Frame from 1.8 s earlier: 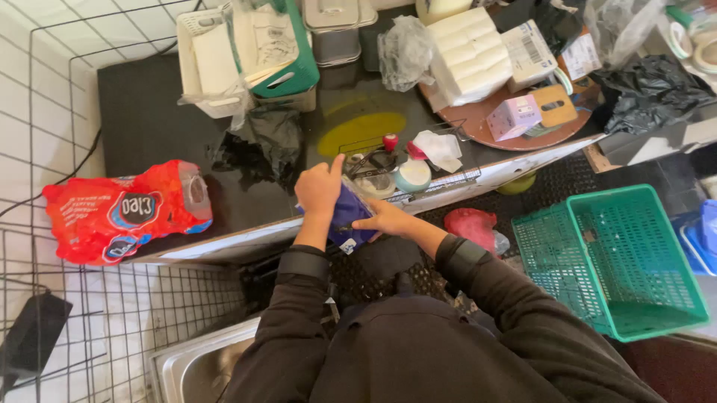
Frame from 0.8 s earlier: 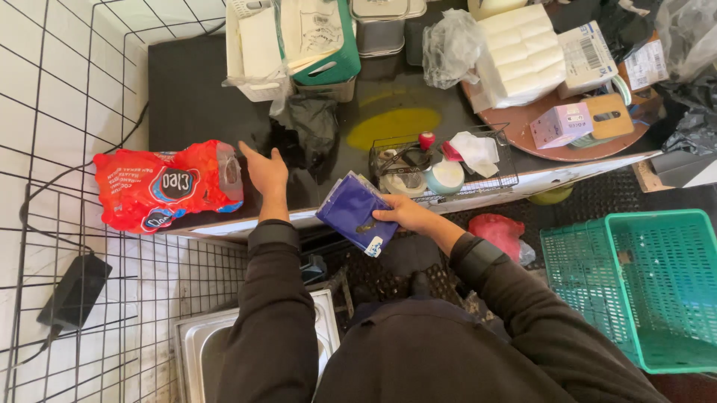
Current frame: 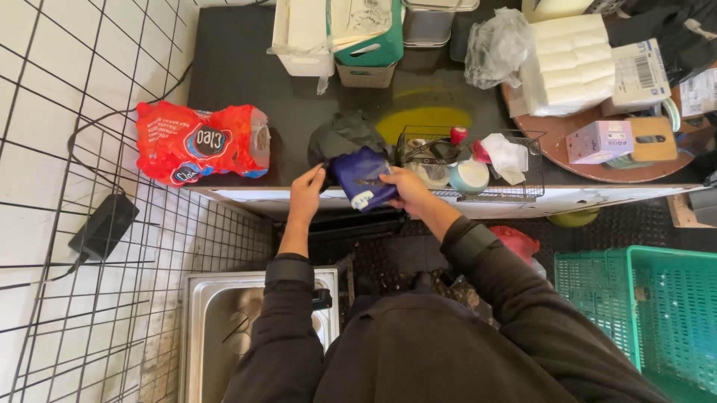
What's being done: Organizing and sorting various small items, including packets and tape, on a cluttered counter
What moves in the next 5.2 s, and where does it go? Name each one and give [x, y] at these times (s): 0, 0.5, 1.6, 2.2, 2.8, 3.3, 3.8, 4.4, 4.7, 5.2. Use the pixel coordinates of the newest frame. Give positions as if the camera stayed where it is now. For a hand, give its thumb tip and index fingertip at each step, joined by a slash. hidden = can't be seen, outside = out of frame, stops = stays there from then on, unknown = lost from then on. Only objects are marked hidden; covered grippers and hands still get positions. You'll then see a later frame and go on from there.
blue packets: [363, 179] [379, 139] [335, 126] stops
small black plastic bag: [347, 143] [355, 134] [322, 102] [356, 115] stops
left hand: [321, 169]/[322, 164] [353, 173]/[353, 171] [315, 139]/[293, 122] [450, 203]/[447, 202] [657, 270]/[646, 254] [716, 270]/[701, 258] [715, 267]/[689, 266] outside/[704, 255] [671, 237]/[665, 241] [552, 277]/[543, 285]
right hand: [382, 174]/[380, 173] [362, 156]/[359, 149] [325, 156]/[324, 146] [452, 214]/[445, 200] [687, 297]/[689, 279] outside outside outside outside [592, 238]/[584, 247]

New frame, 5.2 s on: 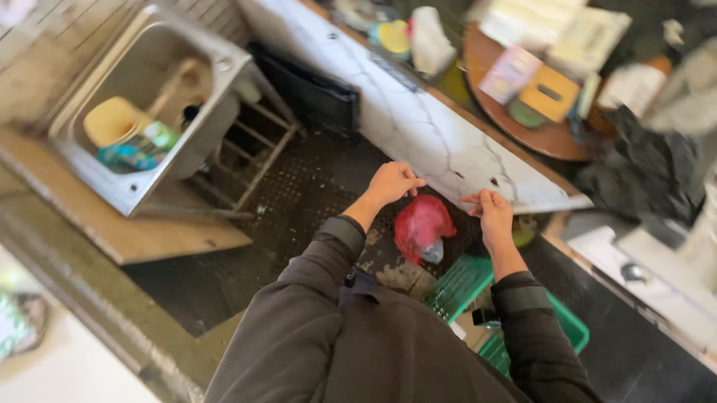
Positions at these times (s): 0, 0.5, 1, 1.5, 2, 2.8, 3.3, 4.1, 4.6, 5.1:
gray cloth with black trim: hidden [14, 374] [14, 374] [14, 374] outside outside outside outside outside [330, 365]
left hand: [421, 183]/[410, 187] [261, 185]/[258, 193] [139, 221]/[147, 230] [40, 382]/[50, 379] outside outside outside outside [312, 387]/[330, 388] [359, 329]/[377, 330]
right hand: [484, 190]/[473, 195] [317, 170]/[321, 172] [148, 187]/[157, 191] outside outside outside outside outside outside [328, 381]/[334, 383]

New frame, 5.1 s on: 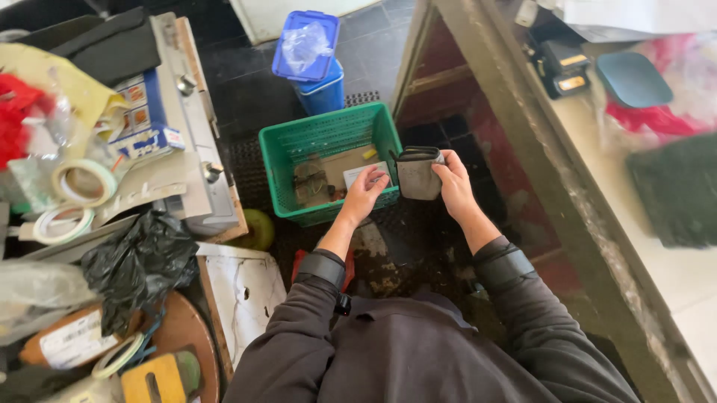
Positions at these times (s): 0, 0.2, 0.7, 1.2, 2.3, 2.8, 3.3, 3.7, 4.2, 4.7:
gray cloth with black trim: [419, 174] [394, 166] [352, 120] [359, 59] outside outside outside hidden hidden hidden
left hand: [385, 179]/[376, 166] [363, 176]/[353, 164] [332, 141]/[323, 133] [342, 90]/[333, 84] [420, 16]/[419, 14] outside [441, 27]/[442, 27] [518, 111]/[526, 107] [552, 350]/[567, 355] outside
right hand: [436, 163]/[432, 159] [407, 156]/[405, 150] [368, 105]/[373, 99] [372, 58]/[370, 53] outside outside outside [529, 106]/[544, 99] [520, 358]/[534, 383] outside

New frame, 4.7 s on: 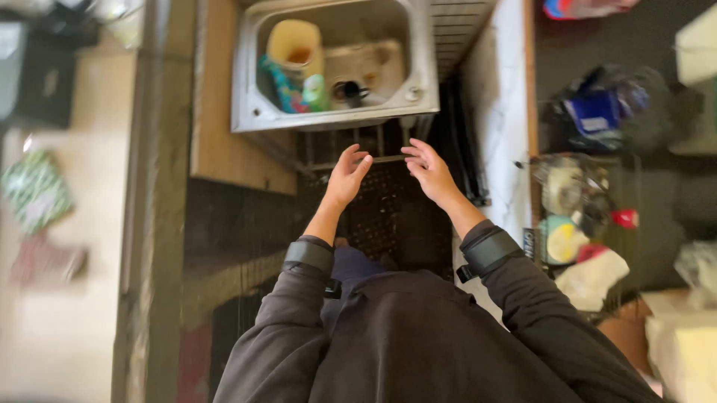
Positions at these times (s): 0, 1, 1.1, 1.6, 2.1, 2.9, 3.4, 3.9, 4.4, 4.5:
blue packets: [594, 114] [594, 114] [594, 114] [522, 106] [438, 96] hidden hidden hidden [129, 144] [129, 144]
small black plastic bag: [605, 109] [605, 109] [605, 109] [601, 68] [450, 90] [323, 142] [183, 118] [120, 147] [161, 144] [161, 144]
left hand: [369, 159]/[357, 145] [469, 99]/[475, 89] [466, 97]/[471, 89] [469, 80]/[469, 67] [427, 82]/[417, 77] [311, 142]/[306, 142] [280, 196]/[272, 191] [269, 186]/[268, 172] [248, 160]/[238, 148] [255, 156]/[246, 147]
right hand: [411, 163]/[412, 139] [607, 87]/[642, 70] [621, 78]/[655, 67] [654, 32]/[672, 12] [481, 73]/[480, 56] [322, 128]/[322, 115] [181, 106]/[182, 94] [152, 166]/[103, 150] [218, 140]/[199, 105] [247, 147]/[240, 117]

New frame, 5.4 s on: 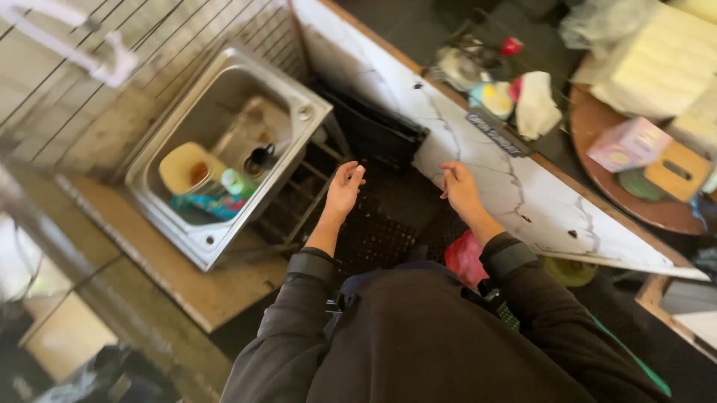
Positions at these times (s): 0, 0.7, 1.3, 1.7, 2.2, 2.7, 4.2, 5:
black wire basket of small items: [499, 87] [503, 64] [539, 16] [563, 17] stops
left hand: [360, 168]/[356, 162] [477, 84]/[448, 74] [517, 54]/[493, 43] [536, 115]/[524, 123] [588, 195]/[580, 194] [629, 291]/[619, 280] [702, 265]/[688, 250] [694, 238]/[682, 223]
right hand: [445, 170]/[441, 170] [540, 125]/[524, 139] [574, 92]/[560, 103] [557, 166]/[552, 168] [580, 264]/[580, 264] [611, 370]/[608, 368] outside outside

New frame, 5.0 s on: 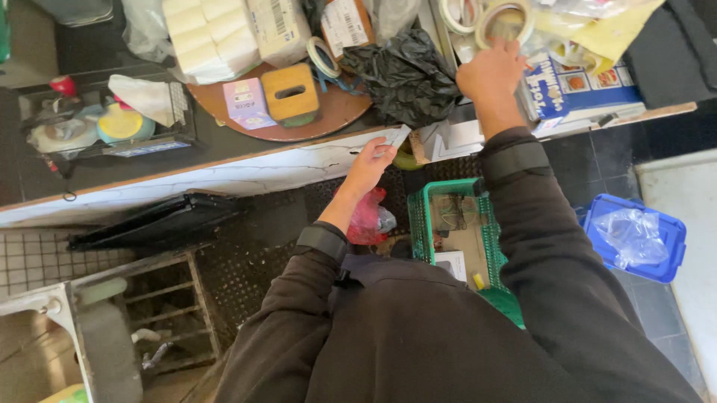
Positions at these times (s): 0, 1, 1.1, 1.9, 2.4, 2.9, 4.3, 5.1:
wide cream tape roll: [504, 25] outside outside outside [353, 118] [310, 157] [296, 154] [283, 168]
white tape roll: [460, 13] [495, 16] [494, 13] outside [343, 123] [305, 160] [292, 159] [279, 171]
thin white tape roll: [323, 57] [323, 57] [323, 57] [323, 57] [323, 57] [323, 57] [276, 144] [260, 171]
left hand: [392, 151]/[386, 140] [378, 152]/[372, 139] [377, 150]/[371, 139] [377, 136]/[380, 128] [349, 136]/[349, 124] [325, 166]/[323, 153] [300, 156]/[305, 143] [292, 160]/[297, 153]
right hand: [468, 65]/[484, 61] [486, 34]/[495, 28] [485, 30]/[496, 26] [472, 19]/[479, 7] [355, 155]/[357, 144] [337, 182]/[336, 177] [330, 159]/[329, 149] [308, 126]/[296, 73]

